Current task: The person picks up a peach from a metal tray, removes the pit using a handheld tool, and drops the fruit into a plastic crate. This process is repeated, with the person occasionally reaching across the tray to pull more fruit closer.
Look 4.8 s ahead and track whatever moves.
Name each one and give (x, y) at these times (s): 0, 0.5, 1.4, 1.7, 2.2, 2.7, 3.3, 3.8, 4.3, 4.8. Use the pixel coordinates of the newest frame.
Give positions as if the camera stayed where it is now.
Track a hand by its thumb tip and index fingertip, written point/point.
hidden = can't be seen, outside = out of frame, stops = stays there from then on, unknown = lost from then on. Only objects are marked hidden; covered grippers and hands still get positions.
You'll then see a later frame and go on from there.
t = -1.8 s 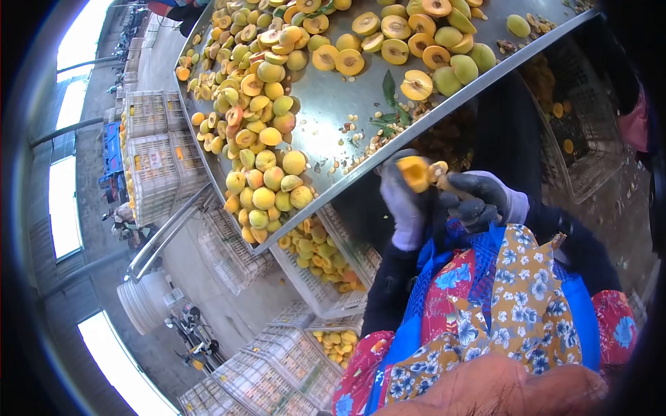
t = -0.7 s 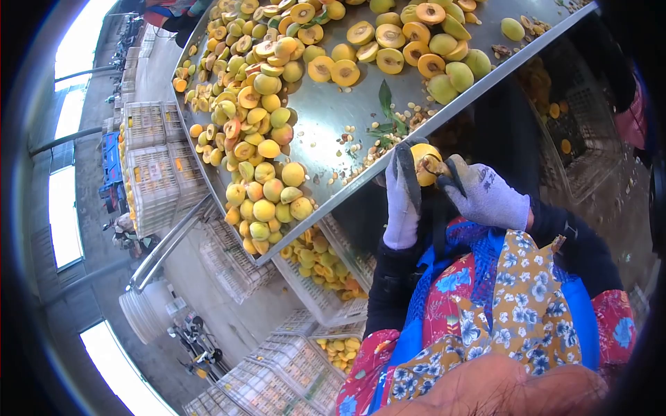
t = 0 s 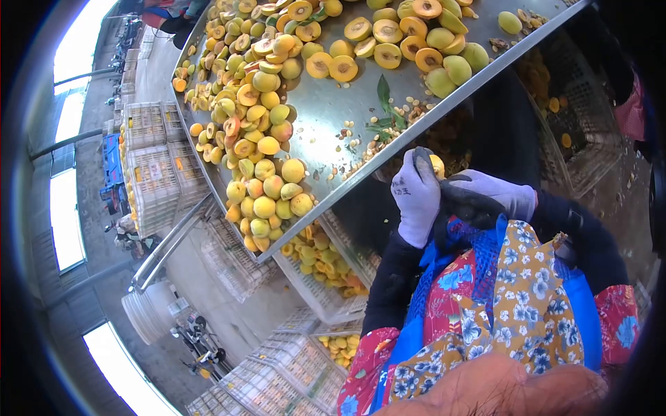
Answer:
pitting tool with metal loop: (443, 182) (439, 190) (449, 161) (433, 163) (430, 179) (433, 181) hidden hidden hidden (419, 186)
yellow peach half: (343, 69) (343, 69) (349, 69) (398, 150) (418, 172) (400, 181) hidden hidden hidden hidden
orange peach half: hidden hidden hidden hidden hidden hidden hidden hidden (305, 108) (394, 191)
left hand: (419, 155)/(424, 151) (413, 161)/(435, 162) (359, 72)/(335, 61) (385, 137)/(394, 129) (399, 165)/(413, 156) (378, 175)/(392, 166) (240, 85)/(229, 87) (335, 26)/(315, 21) (274, 103)/(287, 88) (365, 194)/(388, 164)
right hand: (440, 185)/(453, 206) (444, 185)/(451, 210) (453, 168)/(450, 178) (439, 180)/(442, 164) (436, 197)/(441, 184) (445, 176)/(446, 204) outside outside (372, 37)/(340, 21) (432, 201)/(432, 184)

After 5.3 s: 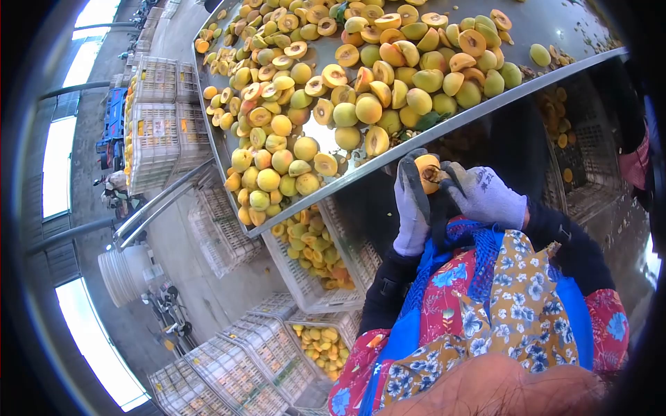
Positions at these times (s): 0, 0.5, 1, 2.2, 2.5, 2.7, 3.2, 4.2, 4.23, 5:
yellow peach half: (325, 164) (325, 164) (325, 164) (332, 151) (403, 171) (421, 173) (431, 170) hidden hidden hidden
yellow peach half: (377, 141) (377, 141) (377, 141) (377, 141) (377, 141) (377, 141) (377, 141) (383, 144) (388, 150) (431, 177)
left hand: (404, 164)/(422, 154) (420, 159)/(420, 150) (427, 159)/(431, 154) (341, 148)/(316, 146) (402, 166)/(399, 153) (401, 162)/(417, 156) (419, 169)/(421, 157) (387, 138)/(367, 132) (390, 141)/(376, 135) (411, 164)/(428, 164)
right hand: (447, 185)/(448, 173) (444, 184)/(443, 185) (448, 176)/(450, 199) (452, 175)/(448, 187) (437, 192)/(437, 176) (444, 198)/(447, 180) (449, 179)/(450, 206) (450, 178)/(455, 177) (449, 179)/(454, 176) (444, 205)/(451, 191)

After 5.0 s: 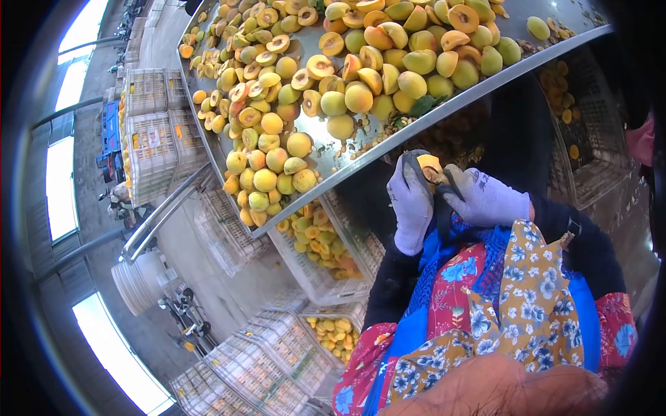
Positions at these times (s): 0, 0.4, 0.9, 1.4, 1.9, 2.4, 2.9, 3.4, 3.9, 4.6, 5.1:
pitting tool with metal loop: (438, 177) (440, 177) (440, 186) (442, 190) (454, 159) (437, 158) (441, 176) (439, 179) (442, 189) (452, 154) (436, 163)
yellow-green peach half: (340, 126) (340, 126) (340, 126) (340, 126) (340, 126) (386, 148) (427, 173) (433, 168) (440, 174) hidden hidden
blushed yellow peach half: (358, 98) (358, 98) (358, 98) (358, 98) (358, 98) (358, 98) (358, 98) (358, 98) (358, 98) (358, 98) (409, 156)
left hand: (406, 157)/(424, 155) (405, 156)/(426, 158) (415, 160)/(428, 159) (414, 163)/(438, 161) (308, 207)/(286, 217) (362, 148)/(379, 126) (406, 156)/(424, 151) (418, 157)/(426, 153) (422, 166)/(438, 161) (342, 134)/(309, 134) (373, 140)/(403, 130)
right hand: (444, 199)/(451, 181) (451, 198)/(455, 178) (445, 188)/(449, 202) (449, 180)/(457, 203) (462, 149)/(459, 172) (443, 172)/(444, 166) (450, 197)/(458, 177) (443, 180)/(452, 203) (450, 181)/(455, 206) (459, 143)/(457, 166) (442, 182)/(446, 163)

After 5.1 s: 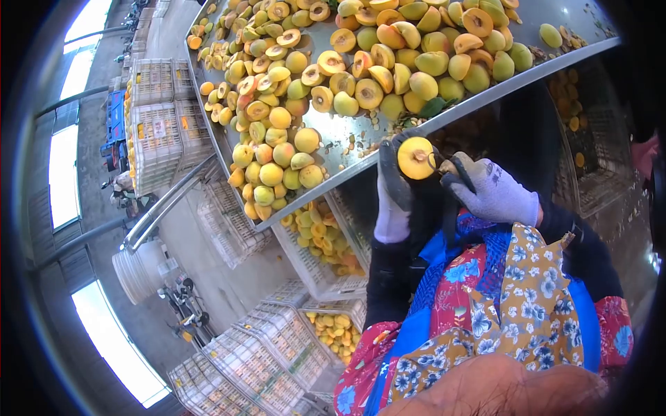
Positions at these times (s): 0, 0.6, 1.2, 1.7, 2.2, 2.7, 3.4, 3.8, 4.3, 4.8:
pitting tool with metal loop: (444, 166) (448, 174) (453, 173) (463, 175) (457, 162) (444, 168) (447, 183) (450, 186) (462, 161) (453, 157)
blushed yellow peach half: (417, 157) (435, 163) (440, 159) (424, 172) hidden hidden hidden hidden hidden hidden
yellow-green peach half: (346, 104) (346, 104) (346, 104) (346, 104) (342, 96) (432, 164) (442, 168) (444, 171) hidden hidden
yellow peach half: (368, 94) (368, 94) (368, 94) (368, 94) (368, 94) (368, 94) (368, 94) (368, 94) (368, 94) (389, 119)
left hand: (383, 140)/(413, 131) (421, 159)/(428, 148) (430, 158)/(433, 145) (405, 160)/(413, 154) (349, 87)/(327, 95) (404, 147)/(432, 144) (424, 158)/(436, 151) (417, 156)/(444, 153) (313, 179)/(296, 183) (391, 119)/(375, 106)
right hand: (450, 185)/(454, 167) (452, 188)/(454, 189) (457, 179)/(460, 199) (475, 165)/(481, 193) (463, 162)/(468, 184) (448, 189)/(460, 171) (453, 183)/(462, 209) (457, 179)/(465, 202) (472, 148)/(454, 165) (457, 171)/(457, 170)

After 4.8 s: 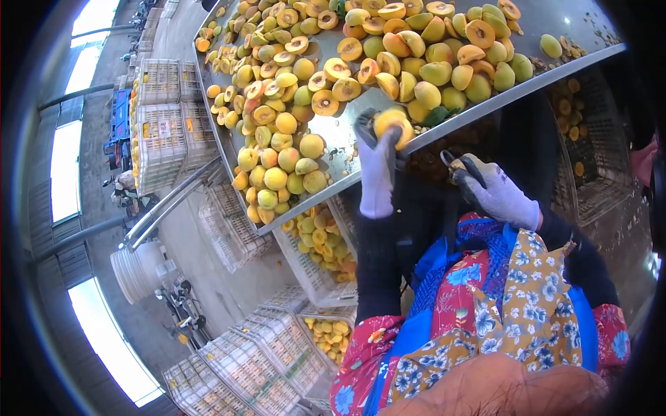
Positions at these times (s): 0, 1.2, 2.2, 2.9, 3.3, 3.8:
pitting tool with metal loop: (455, 164) (457, 193) (462, 170) (445, 184) (450, 190) hidden
yellow peach half: (393, 127) (453, 178) hidden hidden hidden hidden
orange peach half: (325, 102) (325, 102) (324, 102) (432, 180) (436, 177) (450, 183)
left hand: (395, 127)/(380, 114) (440, 172)/(445, 165) (331, 104)/(314, 106) (415, 168)/(430, 165) (426, 173)/(425, 166) (442, 173)/(443, 177)
right hand: (458, 177)/(458, 177) (469, 187)/(473, 213) (467, 167)/(466, 191) (452, 204)/(460, 184) (449, 198)/(450, 209) (461, 201)/(468, 223)

